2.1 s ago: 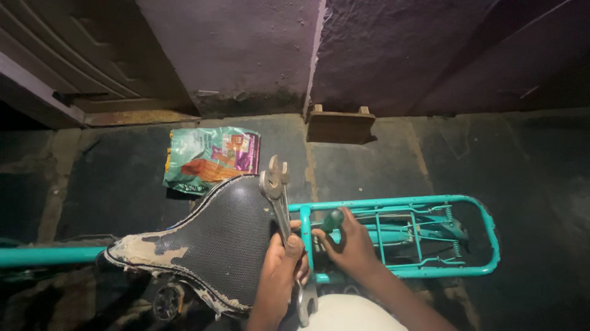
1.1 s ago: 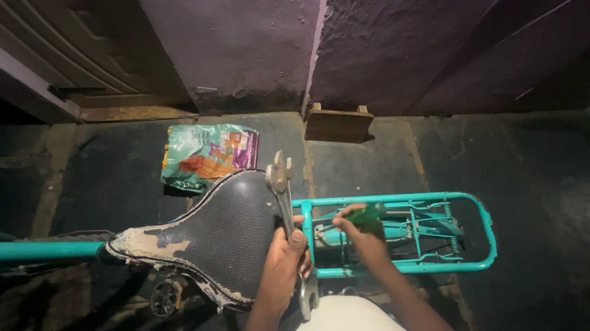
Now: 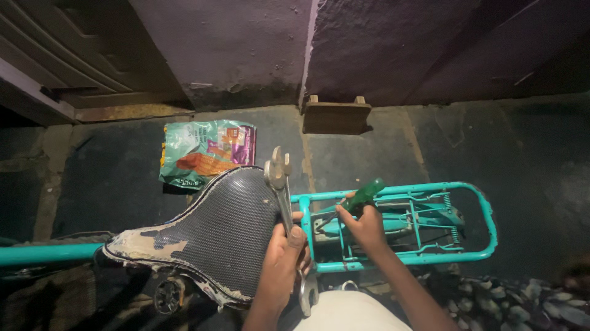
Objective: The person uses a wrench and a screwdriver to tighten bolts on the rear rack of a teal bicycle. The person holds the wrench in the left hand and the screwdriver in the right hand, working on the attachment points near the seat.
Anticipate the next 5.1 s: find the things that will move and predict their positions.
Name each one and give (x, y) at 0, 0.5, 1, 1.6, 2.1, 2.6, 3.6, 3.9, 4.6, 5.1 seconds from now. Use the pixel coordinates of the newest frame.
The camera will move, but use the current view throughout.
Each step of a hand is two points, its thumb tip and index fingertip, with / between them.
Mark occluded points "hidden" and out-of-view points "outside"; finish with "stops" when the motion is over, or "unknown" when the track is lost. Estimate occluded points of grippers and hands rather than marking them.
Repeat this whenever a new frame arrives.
bunch of steel open-end wrenches: (289, 230) (291, 228) (293, 229) (295, 222) (320, 206) (315, 211) (326, 213) (322, 220) (287, 227) (287, 226)
green-handled screwdriver: (354, 203) (348, 201) (326, 209) (322, 214) (329, 215) (330, 213) (343, 218) (348, 219) (343, 203) (339, 201)
left hand: (296, 228)/(304, 216) (298, 228)/(306, 216) (301, 229)/(309, 219) (324, 222)/(302, 208) (337, 218)/(316, 198) (326, 227)/(313, 204) (324, 231)/(321, 202) (337, 231)/(326, 214) (298, 231)/(304, 229) (299, 231)/(304, 226)
right hand: (339, 209)/(347, 200) (335, 209)/(342, 199) (322, 222)/(316, 208) (314, 225)/(313, 211) (324, 220)/(318, 209) (331, 235)/(323, 215) (336, 227)/(329, 215) (341, 224)/(348, 211) (336, 210)/(335, 188) (332, 207)/(335, 180)

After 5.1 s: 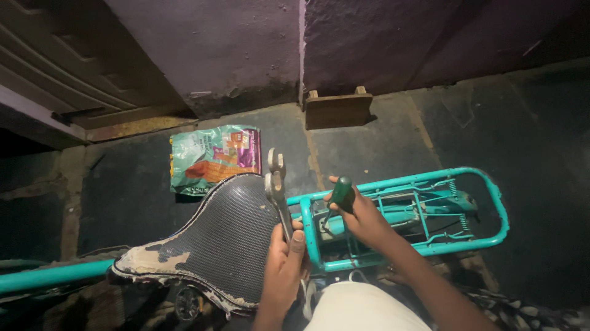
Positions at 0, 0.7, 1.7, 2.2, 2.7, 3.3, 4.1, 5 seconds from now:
bunch of steel open-end wrenches: (287, 230) (290, 229) (332, 206) (328, 200) (328, 205) (328, 202) (328, 207) (317, 212)
green-handled screwdriver: (338, 200) (327, 209) hidden hidden hidden hidden hidden hidden
left hand: (298, 234)/(304, 228) (301, 235)/(306, 228) (330, 230)/(323, 200) (326, 227)/(317, 199) (332, 228)/(321, 210) (327, 232)/(322, 201) (324, 235)/(322, 207) (322, 228)/(320, 201)
right hand: (331, 206)/(333, 178) (325, 221)/(320, 204) (334, 232)/(325, 217) (335, 230)/(323, 220) (341, 246)/(330, 230) (339, 229)/(326, 214) (338, 234)/(323, 223) (336, 227)/(323, 216)

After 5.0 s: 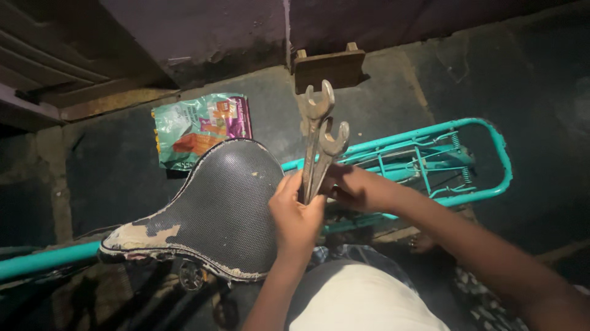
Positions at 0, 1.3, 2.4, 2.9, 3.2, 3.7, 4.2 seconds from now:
bunch of steel open-end wrenches: (312, 179) (236, 207) (237, 199) stops
green-handled screwdriver: hidden (367, 196) (367, 201) (360, 208) (363, 201) (358, 203) (349, 202)
left hand: (318, 196)/(314, 168) (232, 187)/(246, 210) (240, 181)/(251, 201) (241, 182)/(251, 197) (243, 183)/(251, 197) (245, 184)/(252, 191) (246, 183)/(253, 191)
right hand: (332, 195)/(318, 184) (356, 195)/(356, 187) (359, 202)/(367, 193) (349, 215)/(352, 210) (352, 213)/(351, 212) (347, 216)/(344, 205) (332, 208)/(343, 197)

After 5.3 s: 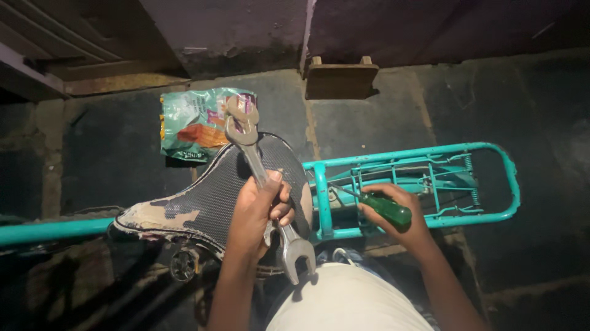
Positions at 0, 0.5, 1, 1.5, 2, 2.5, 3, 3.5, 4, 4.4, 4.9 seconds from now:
bunch of steel open-end wrenches: (265, 189) (264, 189) (265, 189) (265, 190) (264, 191) (273, 195) (274, 191) (274, 187) (271, 194) (271, 196) (275, 198)
green-handled screwdriver: (371, 200) (373, 205) (369, 204) (369, 205) (369, 206) (371, 204) (364, 195) (362, 195) (359, 186) (362, 192) (367, 201)
left hand: (274, 176)/(277, 182) (273, 176)/(277, 181) (275, 175)/(278, 182) (274, 175)/(278, 184) (274, 175)/(278, 184) (280, 177)/(283, 184) (278, 183)/(285, 188) (283, 183)/(289, 184) (275, 176)/(281, 187) stops
right hand: (361, 209)/(364, 191) (360, 212)/(364, 200) (355, 212)/(358, 196) (358, 216)/(358, 199) (360, 217)/(358, 200) (359, 212)/(357, 198) (362, 208)/(355, 191) (348, 192)/(344, 178) (351, 198)/(348, 183) (355, 204)/(352, 189) (360, 209)/(358, 194)

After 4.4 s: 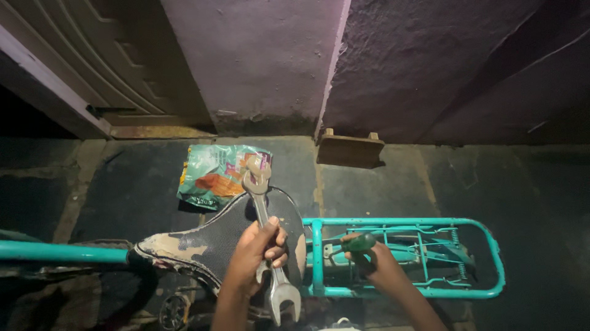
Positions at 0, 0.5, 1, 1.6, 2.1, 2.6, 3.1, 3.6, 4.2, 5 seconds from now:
green-handled screwdriver: (352, 246) (357, 255) (360, 259) (363, 259) (360, 257) (343, 266) (360, 256) (511, 277) (503, 281) (484, 277)
right hand: (345, 256)/(344, 242) (349, 262)/(349, 247) (348, 264)/(351, 252) (351, 265)/(353, 252) (350, 265)/(352, 253) (338, 270)/(332, 258) (341, 260)/(346, 251) (495, 264)/(507, 257) (486, 270)/(494, 270) (466, 268)/(479, 264)

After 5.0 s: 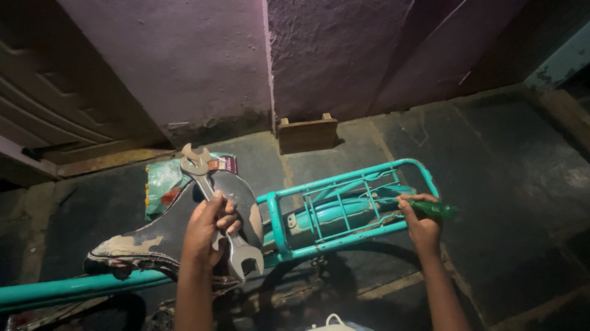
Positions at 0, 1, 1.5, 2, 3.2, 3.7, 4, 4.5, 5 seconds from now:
green-handled screwdriver: (418, 206) (419, 206) (417, 204) (417, 209) (419, 203) (426, 192) (424, 195) (423, 198) (421, 184)
right hand: (402, 203)/(412, 197) (401, 206)/(400, 198) (400, 205)/(401, 200) (397, 214)/(397, 202) (407, 204)/(413, 196) (414, 195)/(419, 189) (410, 197)/(417, 191) (411, 198)/(418, 192) (407, 184)/(415, 178)

